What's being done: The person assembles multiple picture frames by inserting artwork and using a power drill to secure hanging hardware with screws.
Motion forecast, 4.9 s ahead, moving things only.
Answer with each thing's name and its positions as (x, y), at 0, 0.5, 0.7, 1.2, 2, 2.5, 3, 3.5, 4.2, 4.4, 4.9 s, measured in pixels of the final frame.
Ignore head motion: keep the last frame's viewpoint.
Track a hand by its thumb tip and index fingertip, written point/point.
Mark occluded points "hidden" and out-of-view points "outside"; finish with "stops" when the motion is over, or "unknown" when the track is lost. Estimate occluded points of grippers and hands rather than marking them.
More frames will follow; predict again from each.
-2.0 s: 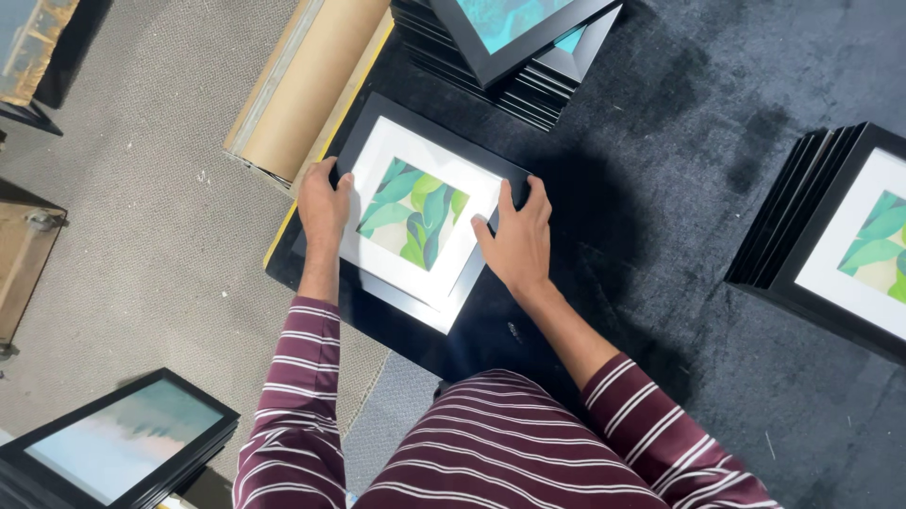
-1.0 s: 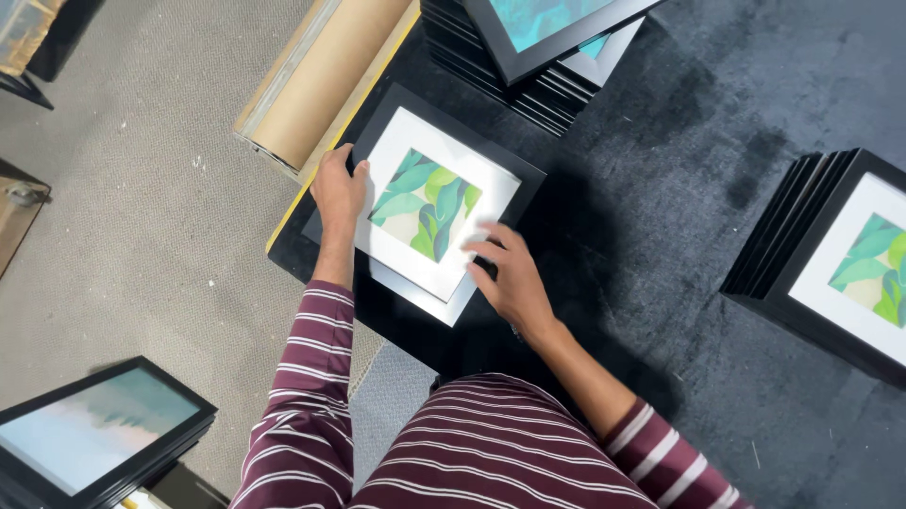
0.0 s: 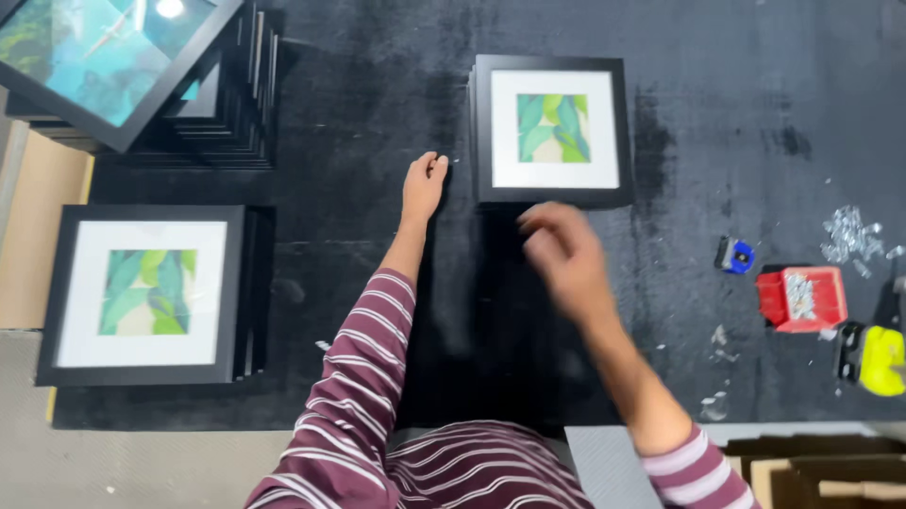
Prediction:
black leaf-print picture frame with brown paper back: (552, 129) (532, 129) (538, 131) (507, 305) (548, 335) (562, 330) (634, 318) (631, 312) stops
blue tape measure: (736, 256) (736, 256) (736, 256) (736, 256) (736, 256) (736, 256) (737, 260) (677, 428) (583, 419) (565, 401) (560, 394)
left hand: (442, 158)/(433, 155) (503, 166)/(471, 140) (507, 173)/(475, 144) (473, 259)/(478, 227) (498, 351)/(483, 318) (569, 402)/(554, 392) (675, 398)/(677, 398) (712, 408)/(684, 382) (620, 416)/(620, 413) (588, 405)/(585, 410) (574, 395)/(573, 405)
right hand: (528, 246)/(526, 230) (598, 191)/(620, 168) (624, 185)/(640, 159) (683, 363)/(679, 346) (645, 348)/(639, 318) (691, 274)/(699, 251) (723, 279)/(738, 257) (685, 433)/(675, 418) (616, 397)/(616, 389) (647, 386)/(651, 385) (644, 381)/(649, 382)

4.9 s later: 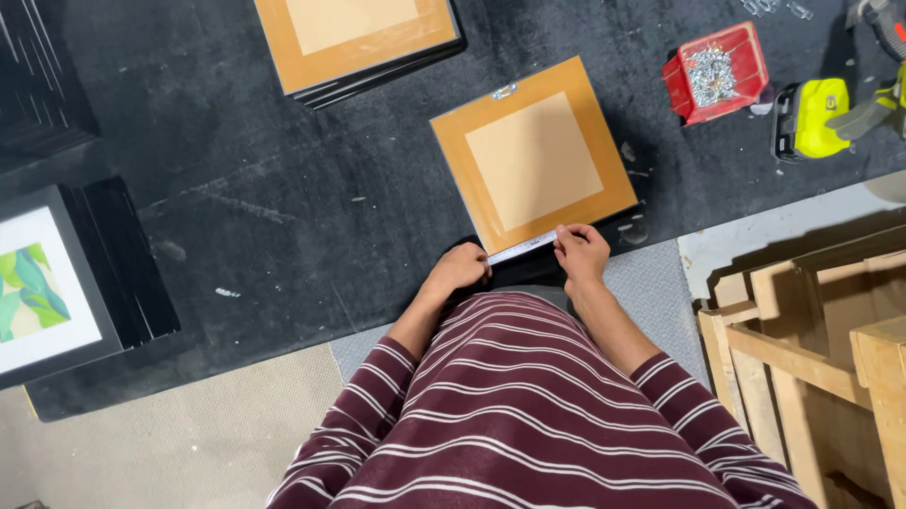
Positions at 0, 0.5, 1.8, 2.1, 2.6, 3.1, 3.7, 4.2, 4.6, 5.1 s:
blue tape measure: (476, 269) (478, 269) (627, 208) (642, 158) (637, 66) stops
small metal picture hanger: hidden hidden hidden hidden hidden outside (602, 171) (561, 222) (567, 232) (566, 233)
left hand: (488, 266)/(493, 276) (484, 266)/(494, 272) (642, 172)/(641, 184) (661, 128)/(644, 126) (646, 66)/(629, 37) (613, 144)/(601, 117) (623, 176)/(623, 158) (561, 229)/(562, 215) (562, 241)/(557, 228) (564, 243)/(558, 235)
right hand: (558, 229)/(566, 229) (559, 228)/(564, 229) (733, 152)/(728, 139) (768, 90)/(769, 78) (759, 19)/outside outside (617, 177)/(605, 171) (575, 220)/(571, 210) (582, 229)/(581, 220) (582, 234)/(579, 226)

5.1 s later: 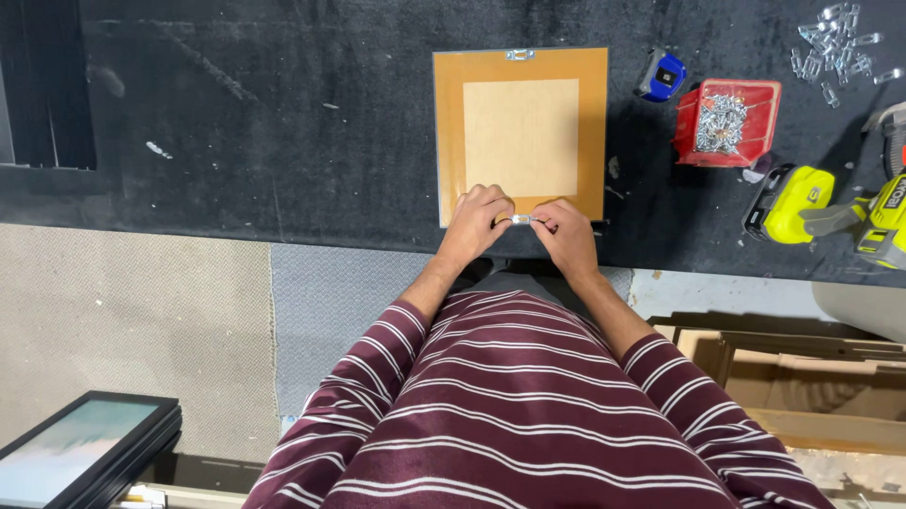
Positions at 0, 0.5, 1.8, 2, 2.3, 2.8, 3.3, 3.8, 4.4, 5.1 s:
left hand: (512, 226)/(509, 216) (511, 225)/(510, 217) (511, 228)/(510, 218) (511, 227)/(510, 218) (511, 227)/(511, 218) (510, 227)/(511, 217) (530, 191)/(540, 185) (724, 138)/(732, 130) (763, 111)/(764, 120) (732, 122)/(749, 97)
right hand: (533, 224)/(532, 215) (532, 222)/(533, 213) (535, 223)/(533, 212) (535, 223)/(534, 212) (534, 223)/(534, 212) (539, 227)/(539, 213) (716, 280)/(734, 274) (819, 205)/(846, 193) (819, 207)/(835, 191) (818, 203)/(847, 195)

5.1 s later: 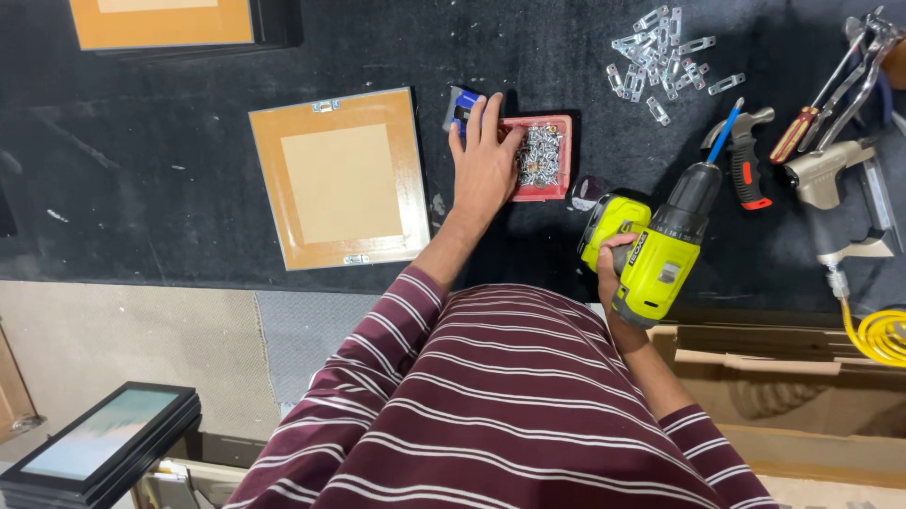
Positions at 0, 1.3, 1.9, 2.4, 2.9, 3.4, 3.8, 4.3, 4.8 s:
lime green cordless drill: (655, 264) (656, 262) (653, 266) (655, 264) (664, 266) (611, 289) (566, 291) (504, 312) (480, 326)
small silver screw: hidden hidden hidden hidden (480, 178) (429, 215) (394, 217) (328, 235) (305, 251)
left hand: (508, 163)/(518, 137) (520, 135)/(515, 149) (523, 129)/(521, 147) (525, 141)/(523, 143) (472, 172)/(468, 160) (418, 205)/(427, 203) (345, 237)/(349, 231) (260, 263)/(259, 257) (233, 287)/(230, 273)
right hand: (598, 243)/(620, 237) (602, 244)/(610, 229) (599, 245)/(608, 230) (599, 241)/(611, 233) (625, 264)/(640, 248) (580, 316)/(593, 296) (541, 321)/(546, 297) (478, 337)/(487, 317) (448, 353)/(463, 339)

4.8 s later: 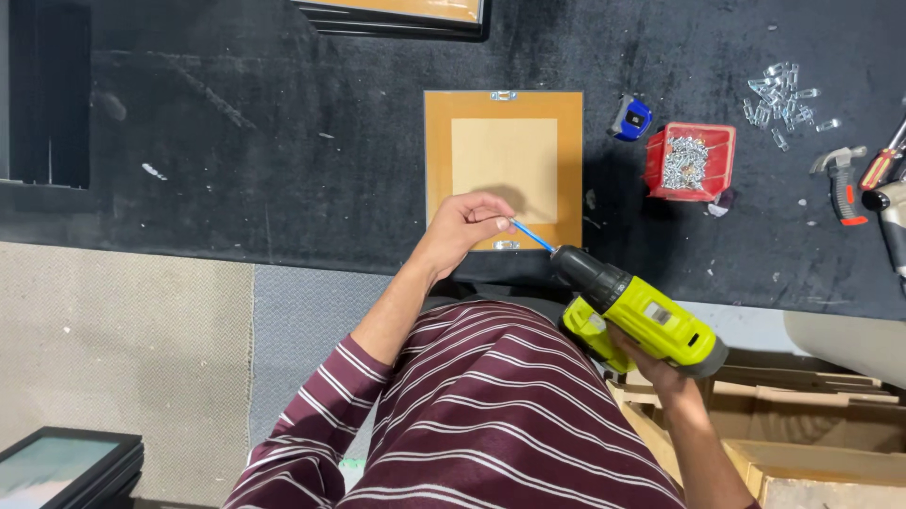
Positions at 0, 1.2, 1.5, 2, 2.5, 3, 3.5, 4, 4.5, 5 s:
lime green cordless drill: (647, 314) (575, 263) (572, 263) (552, 263) (557, 264) (553, 263) (549, 262) (563, 267) (600, 265) (875, 262)
left hand: (509, 226)/(516, 210) (499, 252)/(525, 245) (502, 253)/(525, 245) (500, 239)/(512, 215) (505, 243)/(507, 202) (504, 244)/(506, 203) (504, 245)/(507, 207) (506, 253)/(498, 242) (509, 253)/(503, 242) (538, 230)/(535, 218)
right hand: (605, 344)/(619, 331) (558, 293)/(599, 279) (558, 293)/(596, 279) (537, 286)/(575, 280) (545, 285)/(580, 279) (537, 285)/(575, 285) (547, 288)/(579, 283) (565, 292)/(588, 286) (612, 303)/(620, 290) (824, 252)/(830, 241)

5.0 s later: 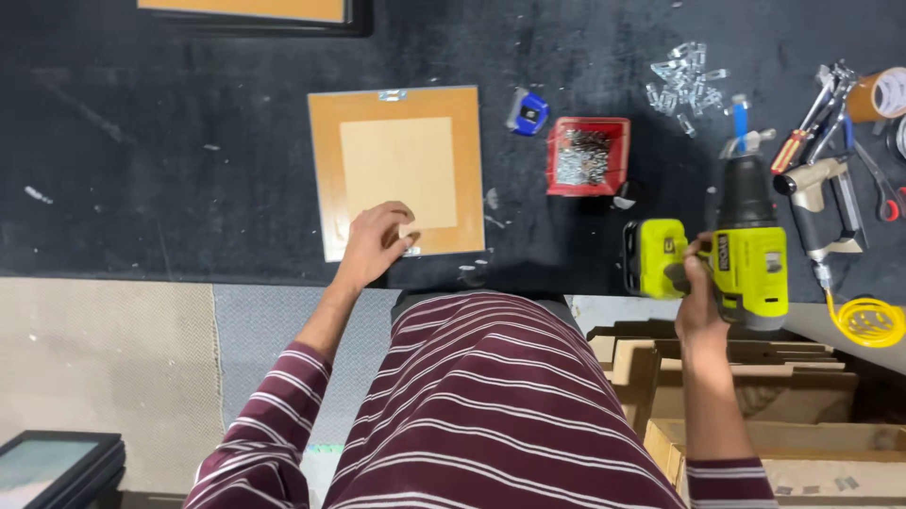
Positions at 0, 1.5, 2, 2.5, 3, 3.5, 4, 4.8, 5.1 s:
lime green cordless drill: (739, 262) (770, 222) (733, 233) (721, 261) (670, 270) (573, 294) (443, 295) (356, 284) (355, 281)
small silver screw: hidden (591, 137) (614, 134) (627, 172) (512, 195) (399, 218) (332, 238) hidden hidden
left hand: (415, 240)/(411, 228) (589, 143)/(590, 137) (615, 131)/(616, 133) (625, 164)/(614, 186) (517, 196)/(513, 213) (359, 225)/(364, 236) (326, 239)/(339, 239) (356, 256)/(385, 252) (356, 257)/(384, 253)
right hand: (694, 252)/(701, 239) (730, 205)/(732, 205) (694, 227)/(702, 213) (693, 289)/(704, 248) (646, 296)/(654, 258) (538, 323)/(555, 287) (411, 333)/(448, 297) (334, 308)/(379, 305) (334, 306)/(377, 303)

